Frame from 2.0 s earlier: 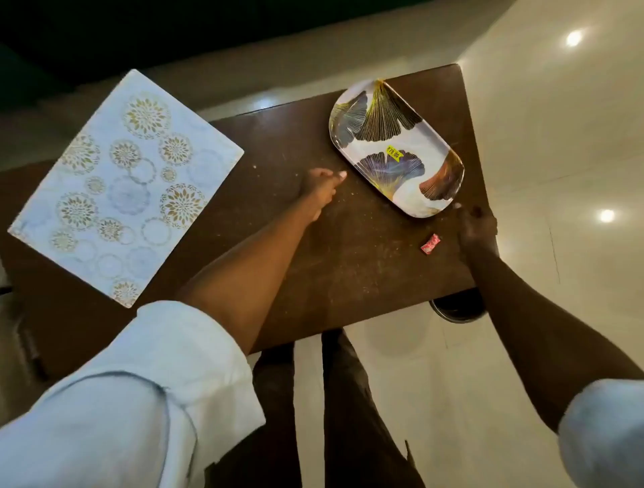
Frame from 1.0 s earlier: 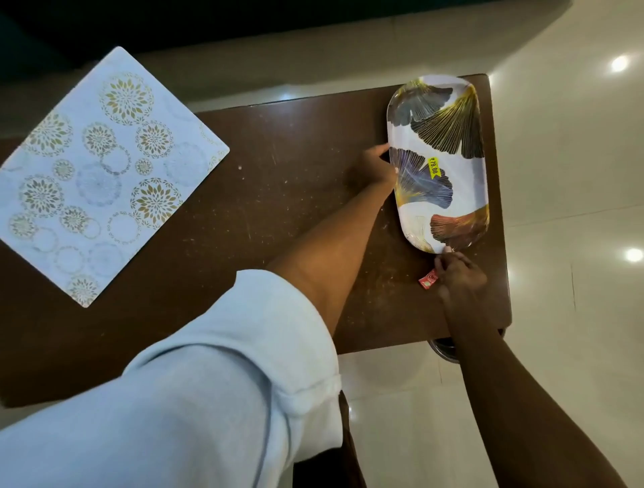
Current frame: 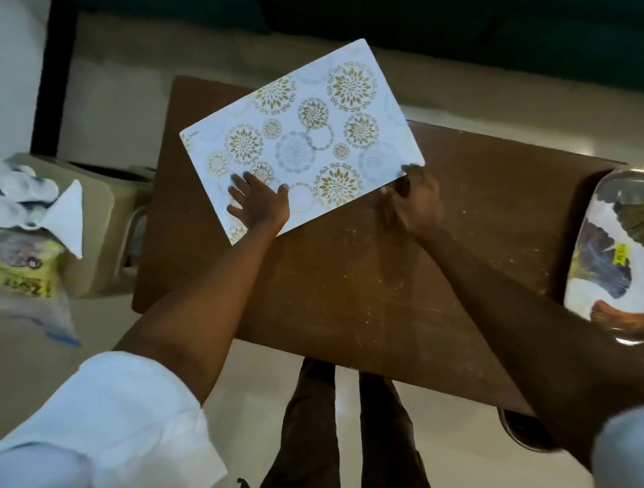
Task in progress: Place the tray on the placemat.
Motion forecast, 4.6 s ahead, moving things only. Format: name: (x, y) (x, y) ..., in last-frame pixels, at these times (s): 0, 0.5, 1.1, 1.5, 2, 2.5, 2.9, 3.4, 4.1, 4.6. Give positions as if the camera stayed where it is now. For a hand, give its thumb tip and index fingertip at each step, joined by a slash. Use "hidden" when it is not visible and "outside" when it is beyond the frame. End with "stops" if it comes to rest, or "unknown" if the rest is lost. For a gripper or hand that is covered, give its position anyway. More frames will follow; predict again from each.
white placemat with gold circles: (300, 144) (298, 146) (340, 172) (388, 223) (398, 242) stops
left hand: (284, 186)/(243, 178) (297, 177)/(241, 171) (299, 224)/(249, 205) (335, 264)/(302, 226) (342, 278)/(311, 238) (345, 282)/(312, 241) (345, 285)/(313, 243) (345, 283)/(312, 243) (396, 282)/(366, 230) (583, 242)/(563, 229)
right hand: (385, 188)/(402, 171) (351, 171)/(383, 126) (385, 220)/(434, 186) (418, 287)/(472, 266) (425, 305)/(481, 284) (427, 304)/(485, 279) (426, 309)/(485, 283) (427, 306)/(486, 278) (468, 300)/(533, 285) outside

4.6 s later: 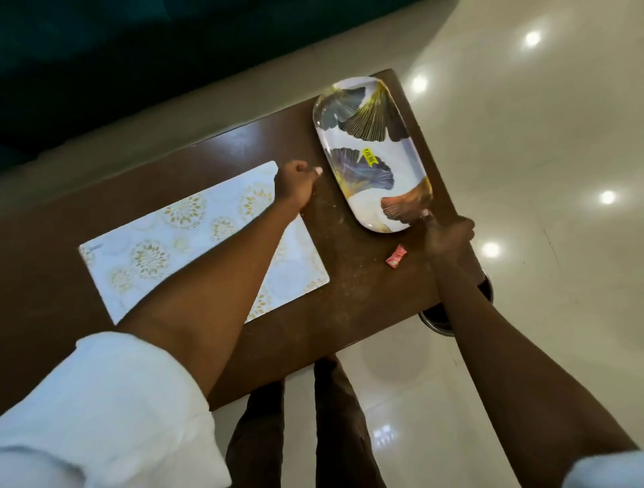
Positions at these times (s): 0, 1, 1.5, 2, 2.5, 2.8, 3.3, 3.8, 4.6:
leaf-patterned tray: (372, 155) (350, 163) (216, 246) (205, 277) (210, 272) (212, 267) stops
left hand: (320, 170)/(309, 169) (291, 100)/(288, 100) (118, 277)/(122, 276) (120, 314)/(122, 309) (124, 303)/(125, 298) (128, 300)/(129, 295) (128, 301)/(129, 297) (128, 300)/(129, 296) (107, 298)/(108, 293)
right hand: (424, 213)/(453, 221) (409, 213)/(419, 210) (289, 217)/(292, 207) (265, 237)/(269, 225) (274, 238)/(277, 225) (275, 232)/(277, 219) (275, 231)/(276, 218) (275, 229)/(275, 214) (272, 225)/(282, 215)

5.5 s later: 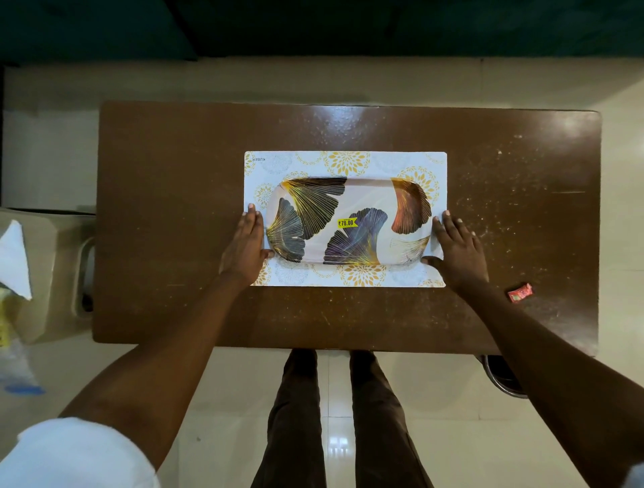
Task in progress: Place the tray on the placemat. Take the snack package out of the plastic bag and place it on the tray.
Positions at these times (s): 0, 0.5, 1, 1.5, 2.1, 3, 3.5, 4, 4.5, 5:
leaf-patterned tray: (348, 221) (348, 221) (346, 221) (347, 221) (365, 195) stops
clear zip bag with blue seal: (14, 350) (14, 350) (14, 350) (14, 350) (14, 350) (14, 350) (1, 334) (20, 330) outside outside
yellow snack packets: (5, 322) (5, 322) (5, 322) (5, 322) (5, 322) (5, 322) outside (25, 297) outside outside
left hand: (270, 251)/(256, 211) (252, 226)/(251, 208) (267, 223)/(263, 218) (266, 224)/(262, 218) (224, 318)/(228, 323) outside outside outside outside outside
right hand: (423, 256)/(439, 219) (435, 235)/(443, 221) (430, 223)/(432, 216) (429, 222)/(432, 216) (424, 292)/(423, 291) outside outside outside outside outside

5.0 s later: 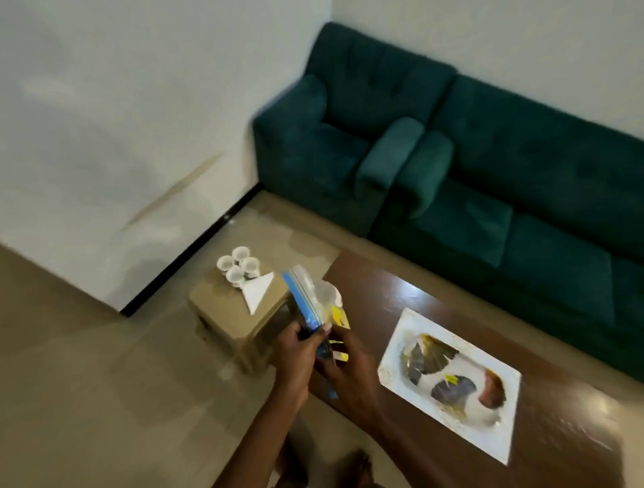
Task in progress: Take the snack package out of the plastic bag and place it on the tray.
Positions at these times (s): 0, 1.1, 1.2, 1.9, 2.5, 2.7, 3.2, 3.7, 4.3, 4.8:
clear zip bag with blue seal: (320, 317) (479, 387) (478, 387) (475, 393) (488, 384) (488, 383) (489, 412) (479, 436) (485, 439) (494, 458)
yellow snack packets: (340, 330) (475, 418) (474, 416) (485, 405) (506, 391) (502, 393) (478, 427) (483, 447) (459, 438) (463, 436)
left hand: (335, 329)/(330, 325) (539, 405)/(529, 407) (542, 404)/(531, 407) (513, 380)/(513, 373) (496, 361)/(495, 357) (502, 361)/(503, 355) (505, 383)/(511, 372) (501, 403)/(503, 390) (501, 407)/(503, 390) (510, 428)/(515, 408)
right hand: (321, 353)/(328, 327) (539, 425)/(543, 423) (535, 419)/(543, 416) (538, 405)/(536, 402) (595, 431)/(595, 424) (589, 429)/(583, 426) (507, 406)/(503, 413) (460, 408)/(467, 418) (478, 430)/(479, 424) (485, 437)/(483, 435)

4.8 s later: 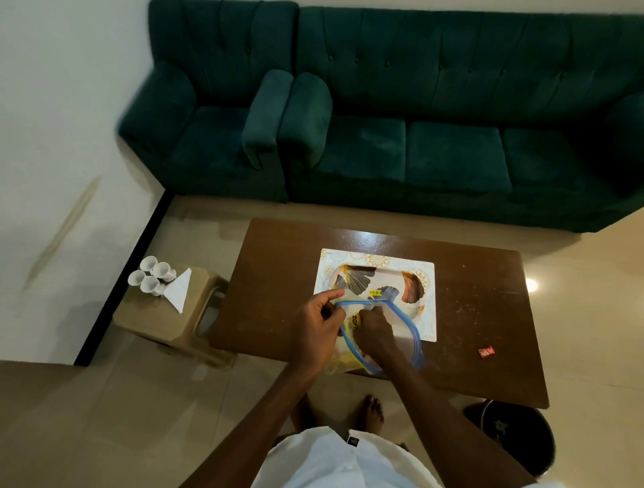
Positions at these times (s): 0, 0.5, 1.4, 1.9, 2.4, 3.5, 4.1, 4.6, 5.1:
clear zip bag with blue seal: (374, 337) (357, 338) (312, 335) (319, 312) (294, 312) (310, 293) (317, 282) (319, 281) (319, 291)
yellow snack packets: (350, 332) (344, 330) (359, 271) (357, 272) (350, 283) stops
left hand: (338, 307)/(341, 290) (328, 322)/(328, 310) (278, 325)/(281, 317) (281, 306)/(284, 301) (267, 285)/(273, 286) (289, 308)/(279, 294) (282, 293)/(284, 285) (288, 288)/(281, 283) (278, 274)/(282, 279)
right hand: (361, 324)/(364, 324) (349, 332)/(347, 325) (368, 271)/(367, 264) (363, 288)/(361, 283) (332, 314)/(320, 287) (331, 292)/(346, 292) (361, 278)/(348, 285) (356, 285)/(368, 285) (368, 271)/(364, 278)

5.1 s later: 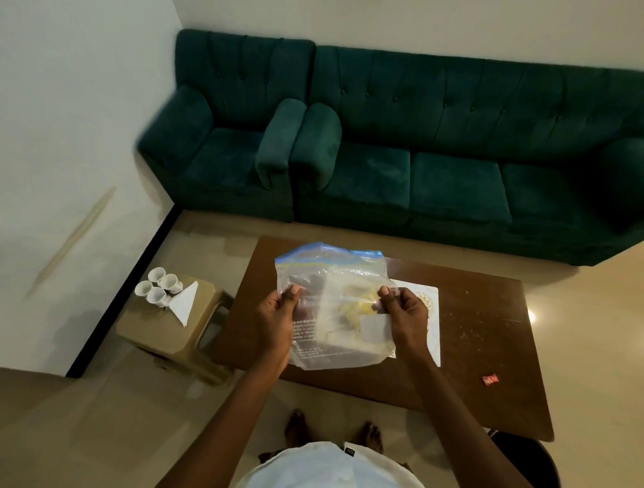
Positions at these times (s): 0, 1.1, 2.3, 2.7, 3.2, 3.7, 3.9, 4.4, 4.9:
clear zip bag with blue seal: (336, 308) (342, 314) (348, 333) (360, 301) (352, 307) (366, 281) (367, 282) (349, 312) (342, 344)
left hand: (297, 289)/(301, 294) (306, 318)/(297, 313) (315, 296)/(308, 281) (352, 314)/(340, 296) (335, 311)/(336, 297) (301, 281)/(335, 299) (327, 279)/(352, 287) (351, 303)/(340, 287) (346, 338)/(344, 317)
right hand: (384, 290)/(379, 298) (389, 327)/(388, 305) (352, 325)/(352, 316) (363, 301)/(368, 298) (364, 315)/(364, 293) (385, 306)/(380, 280) (386, 312)/(370, 280) (386, 304)/(402, 289) (391, 307)/(395, 308)

